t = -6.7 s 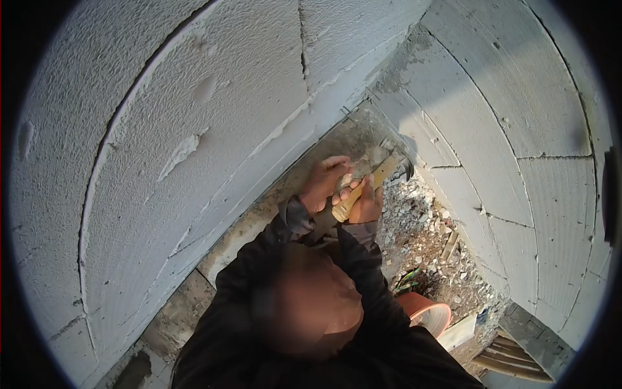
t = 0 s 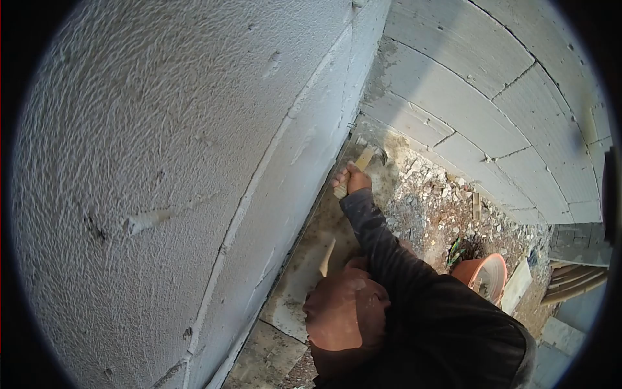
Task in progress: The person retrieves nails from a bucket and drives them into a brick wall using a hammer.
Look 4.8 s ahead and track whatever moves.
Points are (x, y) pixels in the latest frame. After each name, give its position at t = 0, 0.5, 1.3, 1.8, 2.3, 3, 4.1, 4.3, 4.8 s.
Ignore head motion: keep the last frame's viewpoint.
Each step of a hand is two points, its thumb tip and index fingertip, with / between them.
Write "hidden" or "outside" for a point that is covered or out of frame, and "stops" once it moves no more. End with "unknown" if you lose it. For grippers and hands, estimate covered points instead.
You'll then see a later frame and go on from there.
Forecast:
claw hammer with wooden handle: hidden hidden (498, 276) hidden hidden hidden hidden (562, 329) (511, 311)

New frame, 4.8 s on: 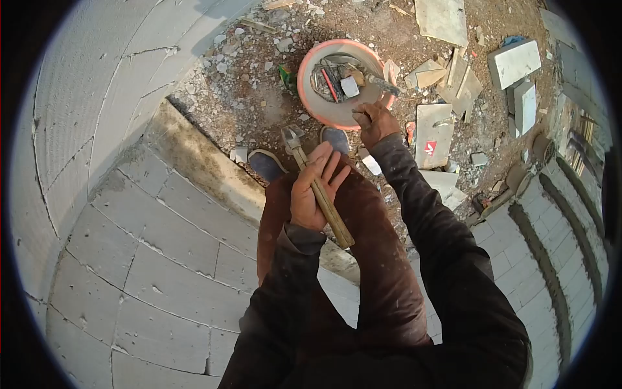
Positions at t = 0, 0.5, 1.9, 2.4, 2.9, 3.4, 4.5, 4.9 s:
claw hammer with wooden handle: (316, 186) (299, 177) (273, 167) (274, 168) (277, 179) (229, 363) hidden hidden
small metal nail: hidden hidden (330, 91) (341, 92) (309, 145) outside hidden hidden
left hand: (315, 162)/(326, 146) (304, 159)/(315, 152) (274, 145)/(285, 141) (274, 144)/(287, 140) (268, 154)/(290, 139) (198, 346)/(225, 350) unknown
right hand: (355, 117)/(357, 112) (335, 88)/(332, 77) (338, 88)/(335, 87) (341, 88)/(339, 86) (312, 151)/(312, 147) outside unknown

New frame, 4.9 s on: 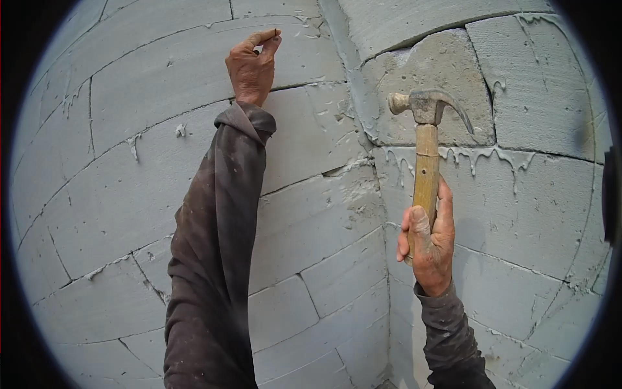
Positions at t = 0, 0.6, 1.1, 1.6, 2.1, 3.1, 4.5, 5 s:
claw hammer with wooden handle: (426, 172) (376, 78) (351, 55) (333, 42) (332, 35) (307, 31) hidden hidden
small metal nail: (276, 36) (290, 15) (295, 15) (296, 17) (293, 17) (297, 34) stops
left hand: (280, 39)/(279, 35) (296, 16)/(289, 11) (296, 19)/(290, 13) (293, 19)/(291, 17) (291, 18)/(287, 13) outside unknown
right hand: (419, 209)/(431, 175) (368, 106)/(380, 84) (343, 76)/(357, 58) (330, 58)/(343, 40) (326, 59)/(340, 36) (302, 60)/(317, 39) unknown

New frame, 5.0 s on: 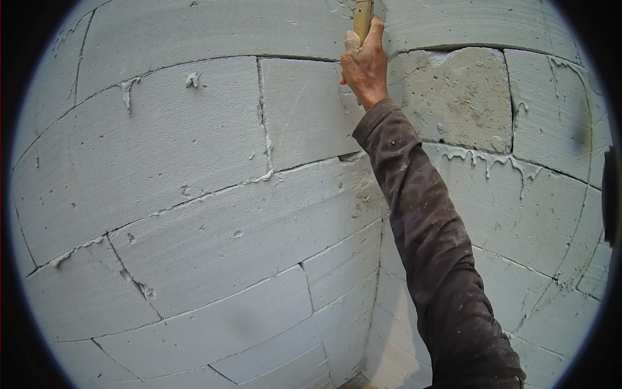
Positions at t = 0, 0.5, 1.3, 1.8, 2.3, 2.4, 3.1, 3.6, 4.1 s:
claw hammer with wooden handle: hidden (361, 13) hidden hidden (345, 21) (367, 20) (440, 58) (418, 57) (404, 32)

